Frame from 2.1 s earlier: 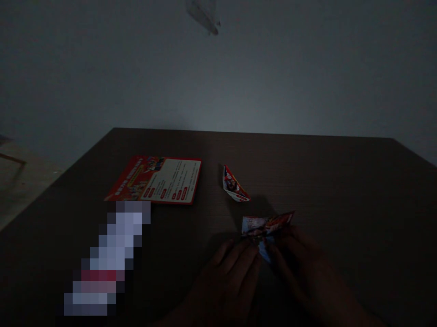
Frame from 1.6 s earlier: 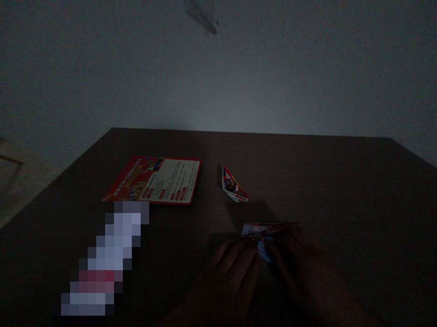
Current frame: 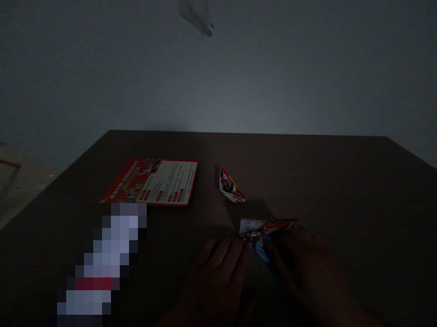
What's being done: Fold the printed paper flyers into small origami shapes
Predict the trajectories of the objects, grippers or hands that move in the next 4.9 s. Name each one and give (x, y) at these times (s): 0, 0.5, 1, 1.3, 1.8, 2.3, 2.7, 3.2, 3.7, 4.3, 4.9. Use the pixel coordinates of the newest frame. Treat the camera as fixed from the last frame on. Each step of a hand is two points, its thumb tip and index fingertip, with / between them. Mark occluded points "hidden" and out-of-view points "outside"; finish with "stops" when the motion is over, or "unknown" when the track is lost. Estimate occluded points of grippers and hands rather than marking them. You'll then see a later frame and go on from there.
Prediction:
folded blue printed flyer: (264, 238) (263, 238) (263, 239) (263, 238) (263, 237) (263, 236) (266, 236) (267, 238) (268, 241) (272, 246) (276, 248)
left hand: (253, 296)/(251, 249) (252, 297)/(251, 250) (253, 298)/(251, 251) (254, 296)/(251, 252) (255, 299)/(255, 251) (258, 300)/(262, 258) (256, 300)/(255, 249) (257, 299)/(255, 247) (256, 299)/(255, 250) (255, 301)/(255, 250) (230, 257)/(229, 232)
right hand: (273, 247)/(272, 249) (273, 246)/(270, 246) (274, 245)/(270, 247) (273, 246)/(270, 248) (274, 248)/(274, 252) (271, 247)/(274, 252) (268, 251)/(277, 250) (277, 259)/(285, 257) (292, 267)/(297, 265) (290, 237)/(288, 220) (314, 254)/(299, 250)

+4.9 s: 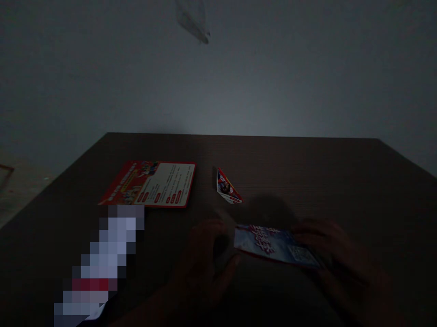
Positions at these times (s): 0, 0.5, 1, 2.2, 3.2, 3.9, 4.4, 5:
folded blue printed flyer: (272, 245) (252, 284) (254, 279) (254, 260) (252, 245) (251, 244) (256, 243) (254, 242)
left hand: (227, 256)/(227, 232) (229, 262)/(238, 255) (235, 266)/(239, 264) (228, 270)/(227, 273) (232, 257)/(228, 258) (232, 261)/(228, 263) (239, 264)/(233, 265) (232, 262)/(231, 264)
right hand: (308, 249)/(293, 246) (294, 283)/(278, 278) (289, 285)/(273, 282) (282, 277)/(263, 271) (270, 259)/(266, 263) (261, 256)/(263, 252) (255, 257)/(265, 240) (256, 259)/(267, 242)

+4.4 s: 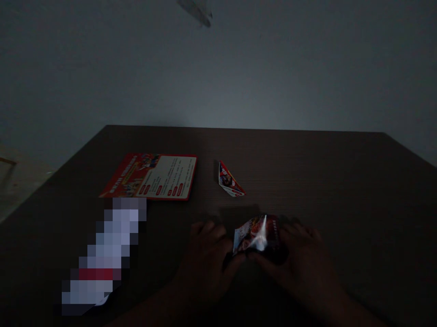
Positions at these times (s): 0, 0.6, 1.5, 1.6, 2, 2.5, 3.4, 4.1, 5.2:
folded blue printed flyer: (257, 236) (256, 235) (257, 235) (257, 235) (257, 235) (253, 235) (252, 235) (249, 234) (247, 234)
left hand: (240, 255)/(234, 256) (233, 254)/(232, 256) (239, 254)/(231, 256) (239, 254)/(231, 256) (240, 253)/(233, 255) (234, 258)/(230, 256) (233, 257)/(229, 252) (234, 252)/(228, 251) (225, 251)/(219, 248)
right hand: (255, 250)/(266, 233) (257, 251)/(268, 235) (254, 251)/(269, 239) (253, 251)/(270, 239) (254, 249)/(270, 236) (268, 249)/(282, 249) (283, 231)/(276, 212) (269, 245)/(266, 239) (267, 247)/(264, 244)

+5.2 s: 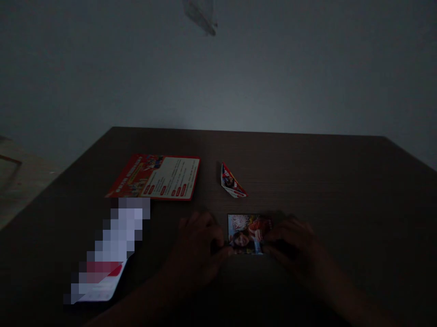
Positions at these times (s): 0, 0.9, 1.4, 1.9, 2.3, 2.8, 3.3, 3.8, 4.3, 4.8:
folded blue printed flyer: (249, 234) (262, 238) (261, 243) (256, 239) (256, 230) (257, 232) (263, 228) (265, 225) stops
left hand: (227, 250)/(222, 248) (231, 248)/(234, 249) (241, 257)/(251, 238) (233, 258)/(252, 236) (232, 254)/(246, 243) (231, 251)/(240, 242) (249, 275)/(260, 257) (257, 285)/(261, 246) (259, 285)/(259, 239) (260, 286)/(257, 239)
right hand: (268, 247)/(266, 244) (288, 247)/(284, 233) (281, 249)/(269, 249) (264, 267)/(251, 250) (265, 261)/(254, 255) (269, 255)/(261, 254) (269, 243)/(268, 253) (268, 236)/(267, 244) (270, 234)/(268, 244) (269, 232)/(268, 243)

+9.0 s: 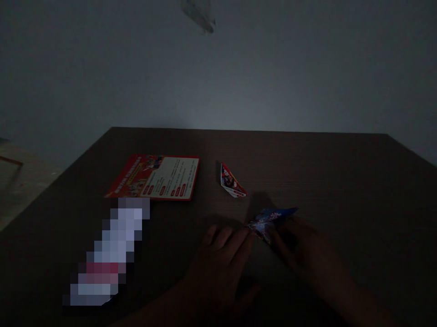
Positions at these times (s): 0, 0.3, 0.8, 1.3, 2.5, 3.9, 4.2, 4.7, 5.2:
folded blue printed flyer: (268, 222) (269, 222) (269, 223) (269, 221) (268, 225) (270, 227) (272, 230) (275, 245) (273, 264)
left hand: (262, 288)/(258, 237) (265, 287)/(259, 236) (265, 288)/(257, 235) (265, 288)/(260, 237) (264, 288)/(265, 243) (263, 285)/(259, 238) (263, 284)/(259, 237) (260, 285)/(258, 240) (259, 285)/(256, 244)
right hand: (271, 231)/(274, 238) (271, 230)/(273, 236) (271, 231)/(273, 236) (272, 232)/(273, 236) (270, 233)/(272, 239) (277, 247)/(283, 244) (287, 255)/(294, 253) (300, 235)/(311, 225) (279, 243)/(273, 231)

